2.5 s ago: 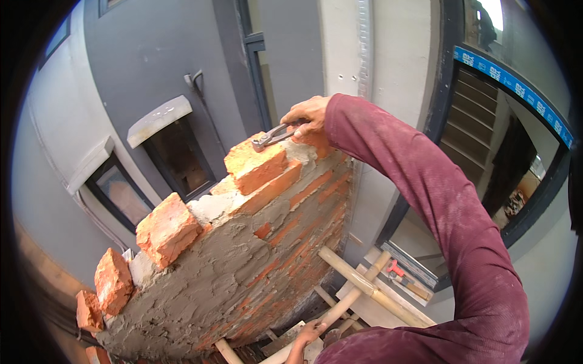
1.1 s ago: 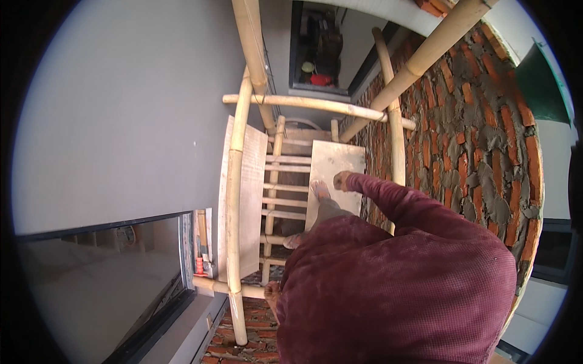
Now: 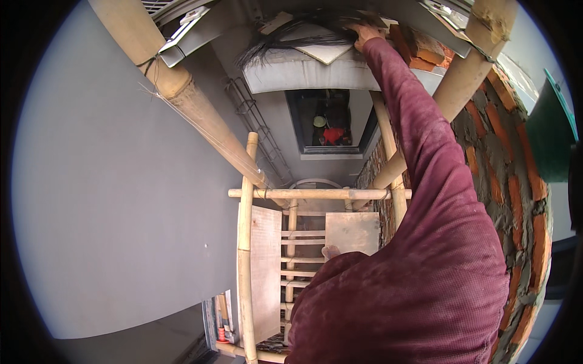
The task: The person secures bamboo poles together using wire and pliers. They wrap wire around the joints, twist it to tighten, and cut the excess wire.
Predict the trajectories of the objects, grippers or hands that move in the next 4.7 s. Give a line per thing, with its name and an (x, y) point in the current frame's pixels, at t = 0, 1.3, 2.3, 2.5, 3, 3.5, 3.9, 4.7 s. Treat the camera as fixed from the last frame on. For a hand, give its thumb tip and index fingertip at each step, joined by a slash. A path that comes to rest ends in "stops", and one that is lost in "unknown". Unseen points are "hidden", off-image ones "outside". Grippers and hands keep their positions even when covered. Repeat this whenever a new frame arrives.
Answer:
large looped bundle of tie wire: (305, 38) (334, 31) (265, 337) (261, 353) (257, 363) outside (250, 363) (247, 363)
left hand: (292, 320)/(293, 321) (279, 266)/(282, 265) (256, 339)/(276, 317) (247, 354)/(259, 333) outside/(246, 341) outside/(243, 342) outside/(240, 340) outside/(238, 342)
right hand: (357, 38)/(352, 26) outside/(366, 2) (275, 341)/(269, 335) (273, 357)/(263, 350) (255, 361)/(256, 354) outside/(263, 361) outside/(263, 361) (263, 363)/(263, 361)

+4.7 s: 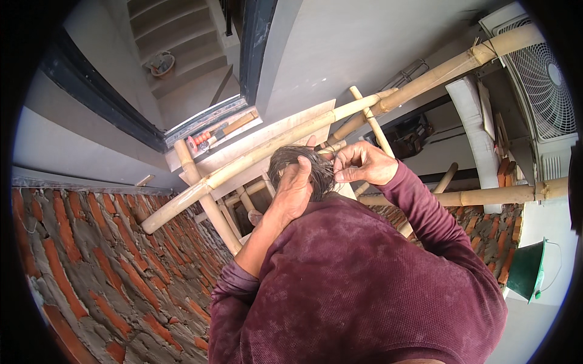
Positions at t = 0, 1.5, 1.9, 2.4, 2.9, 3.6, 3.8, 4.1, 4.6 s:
large looped bundle of tie wire: (305, 164) (307, 162) (293, 185) (420, 164) (512, 109) (487, 96) (488, 98) (492, 110) (492, 110)
few thin strands of tie wire: hidden hidden (450, 80) (456, 207) (438, 200) (426, 214) (430, 200) (435, 180) (332, 183)
left hand: (301, 156)/(314, 141) (332, 166)/(325, 154) (302, 192)/(293, 196) (390, 174)/(373, 171) (470, 46)/(476, 63) (464, 69)/(460, 74) (466, 77)/(455, 87) (458, 101)/(445, 124) (267, 134)/(276, 127)
right hand: (337, 179)/(338, 177) (327, 161)/(330, 172) (521, 105)/(511, 116) (464, 213)/(456, 220) (446, 198)/(438, 203) (432, 214)/(425, 215) (437, 204)/(429, 205) (441, 190)/(435, 189) (387, 210)/(378, 206)

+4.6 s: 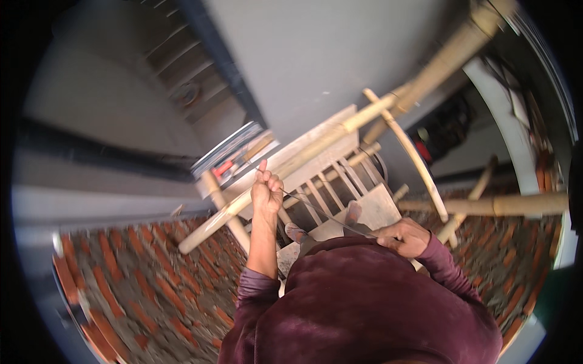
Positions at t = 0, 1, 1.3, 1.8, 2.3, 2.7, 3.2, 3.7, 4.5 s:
few thin strands of tie wire: (323, 214) (298, 177) (267, 180) (241, 207) (234, 209) (224, 245) (264, 194) (281, 172) (265, 207)
left hand: (262, 169)/(271, 161) (165, 188)/(167, 183) (152, 186)/(151, 181) (137, 220)/(138, 218) (147, 239)/(148, 235) (135, 247)/(136, 242) (174, 200)/(177, 186) (204, 191)/(202, 174) (171, 214)/(171, 206)
right hand: (382, 241)/(373, 236) (425, 133)/(412, 123) (400, 160)/(388, 155) (428, 149)/(429, 152) (433, 120)/(432, 119) (449, 200)/(450, 211) (404, 163)/(406, 162) (406, 153)/(398, 147) (400, 200)/(400, 198)

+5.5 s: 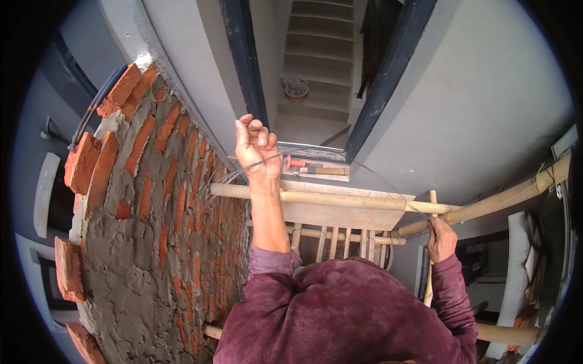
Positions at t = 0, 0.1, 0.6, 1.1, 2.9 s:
few thin strands of tie wire: (351, 162) (345, 165) (349, 183) (355, 223) (379, 150)
left hand: (233, 125)/(248, 119) (242, 132)/(253, 124) (249, 156)/(273, 145) (293, 199)/(303, 196) (266, 138)/(280, 136)
right hand: (433, 226)/(432, 221) (435, 223)/(435, 218) (438, 225)/(437, 220) (426, 255)/(421, 255) (464, 236)/(463, 234)

